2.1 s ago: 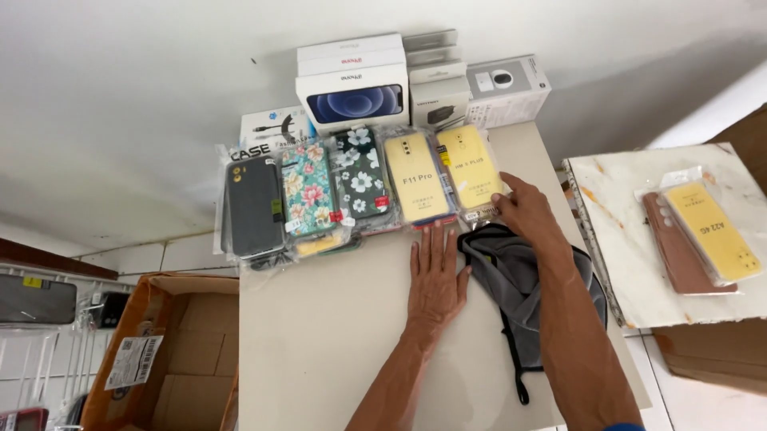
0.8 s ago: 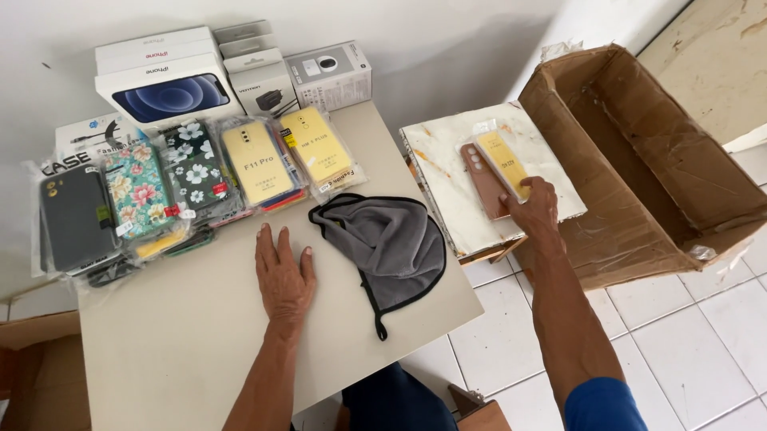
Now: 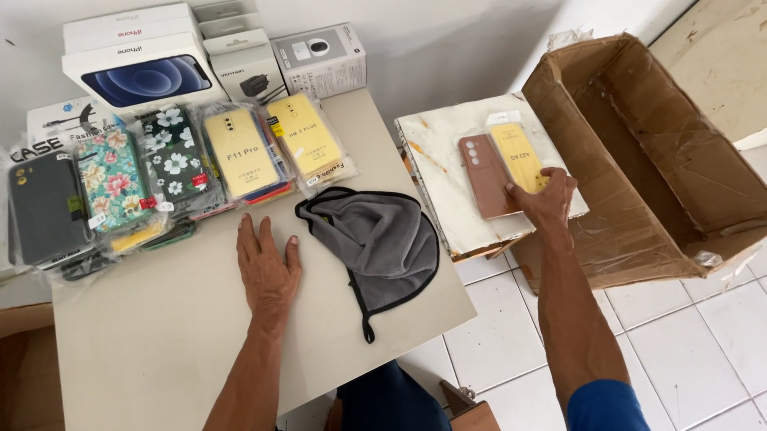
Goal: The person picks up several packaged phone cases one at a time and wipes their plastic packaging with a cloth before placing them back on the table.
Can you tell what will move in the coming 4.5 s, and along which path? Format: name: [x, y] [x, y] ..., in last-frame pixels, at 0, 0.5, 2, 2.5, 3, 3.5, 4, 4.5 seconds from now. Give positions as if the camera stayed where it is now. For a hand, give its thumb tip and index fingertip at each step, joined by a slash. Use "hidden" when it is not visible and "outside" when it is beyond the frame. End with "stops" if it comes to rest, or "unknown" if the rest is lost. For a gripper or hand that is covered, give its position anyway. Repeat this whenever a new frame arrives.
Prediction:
packaged yellow A22 4G phone case: [518, 156] [550, 161] [211, 319] [211, 338] [208, 335] [215, 346] [214, 340] [221, 341]
left hand: [292, 235]/[266, 218] [293, 233]/[266, 216] [257, 324]/[237, 304] [259, 329]/[246, 312] [261, 347]/[249, 324] [272, 366]/[253, 338] stops
right hand: [510, 190]/[542, 176] [555, 194]/[564, 197] [264, 323]/[273, 298] [264, 322]/[271, 298] [265, 332]/[272, 304] [282, 347]/[285, 310] [282, 342]/[284, 314] [280, 343]/[282, 317]

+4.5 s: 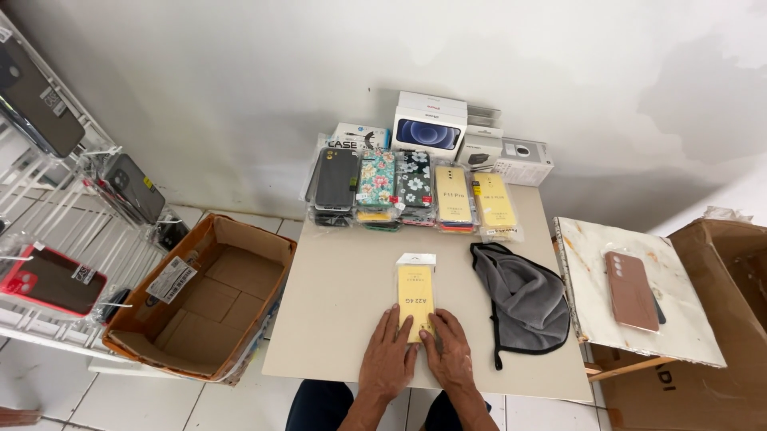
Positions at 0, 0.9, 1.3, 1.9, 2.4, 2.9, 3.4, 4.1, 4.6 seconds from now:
right hand: [425, 332]/[430, 314] [426, 330]/[432, 312] [422, 328]/[430, 315] [426, 326]/[432, 313] [427, 326]/[432, 314] [426, 324]/[431, 314] [426, 326]/[432, 314] [422, 320]/[438, 311] [430, 330]/[443, 328]

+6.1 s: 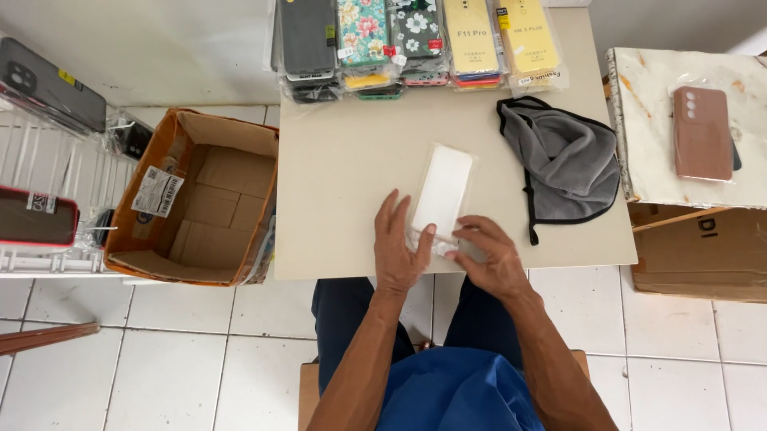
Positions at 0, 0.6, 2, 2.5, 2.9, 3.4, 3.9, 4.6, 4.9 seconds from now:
gray cloth with black trim: [563, 162] [541, 199] [497, 229] [548, 259] [526, 262] [528, 258] [525, 258] [517, 258] [541, 259]
left hand: [427, 224]/[405, 195] [451, 233]/[434, 213] [439, 232]/[419, 193] [432, 228]/[421, 214] [430, 255]/[443, 238] [433, 258]/[452, 245] [433, 267]/[452, 253] [452, 271]/[456, 249] [444, 248]/[451, 234]
right hand: [446, 252]/[450, 233] [499, 197]/[508, 204] [439, 197]/[425, 193] [524, 218]/[526, 216] [484, 238]/[472, 234] [489, 230]/[474, 230] [489, 228]/[474, 225] [483, 237]/[462, 232] [518, 226]/[518, 210]

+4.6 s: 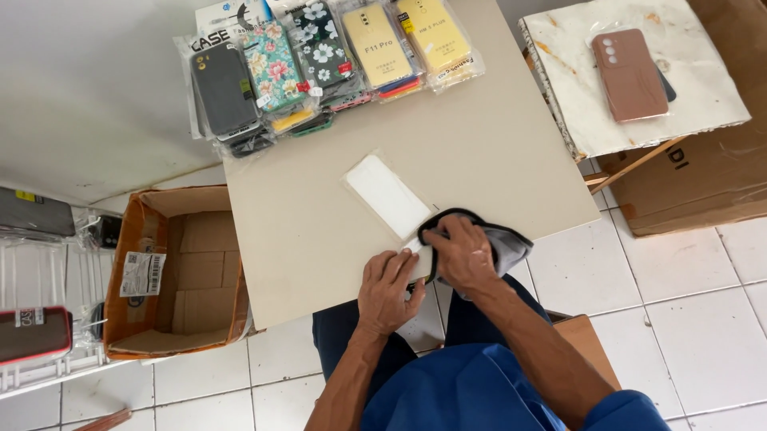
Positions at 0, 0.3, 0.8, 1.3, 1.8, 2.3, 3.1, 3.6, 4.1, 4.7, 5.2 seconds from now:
packaged yellow A22 4G phone case: [389, 199] [392, 203] [386, 180] [401, 189] [392, 200] [392, 194] [403, 196] [408, 199] [390, 199] [382, 198] [383, 194]
gray cloth with black trim: [477, 248] [505, 240] [505, 243] [496, 241] [465, 234] [443, 231] [483, 231] [477, 231] [482, 233] [455, 229] [442, 229]
left hand: [421, 277]/[418, 256] [402, 259]/[406, 244] [389, 198]/[369, 179] [410, 261]/[390, 225] [412, 270]/[397, 238] [407, 265]/[393, 245] [397, 258]/[397, 240] [406, 247]/[382, 220] [346, 224]/[337, 216] [400, 263]/[389, 241] [395, 259]/[388, 242]
right hand: [441, 236]/[422, 237] [476, 214]/[471, 200] [472, 214]/[473, 201] [465, 204]/[466, 193] [425, 205]/[420, 195] [399, 197]/[387, 194] [485, 176]/[482, 173] [487, 174]/[487, 169] [483, 177]/[486, 170] [404, 180]/[400, 159] [378, 190]/[371, 186]

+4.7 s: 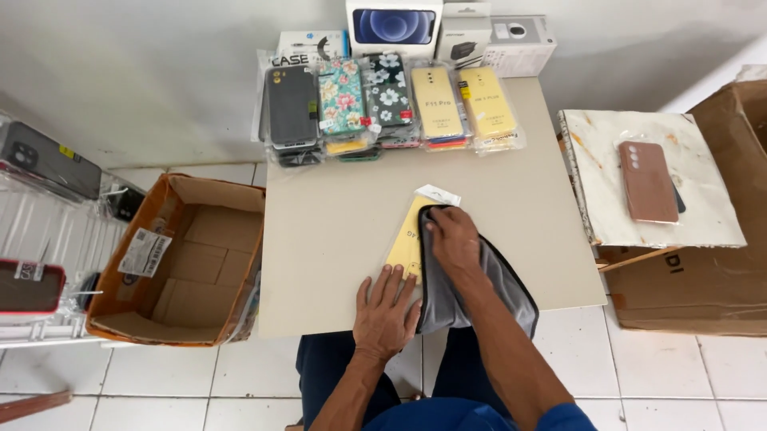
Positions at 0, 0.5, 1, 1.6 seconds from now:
left hand: [420, 301]/[414, 278] [414, 297]/[411, 279] [414, 293]/[410, 280] [402, 279]/[367, 243]
right hand: [435, 224]/[436, 204] [409, 227]/[403, 222] [404, 248]/[407, 245] [424, 220]/[427, 215]

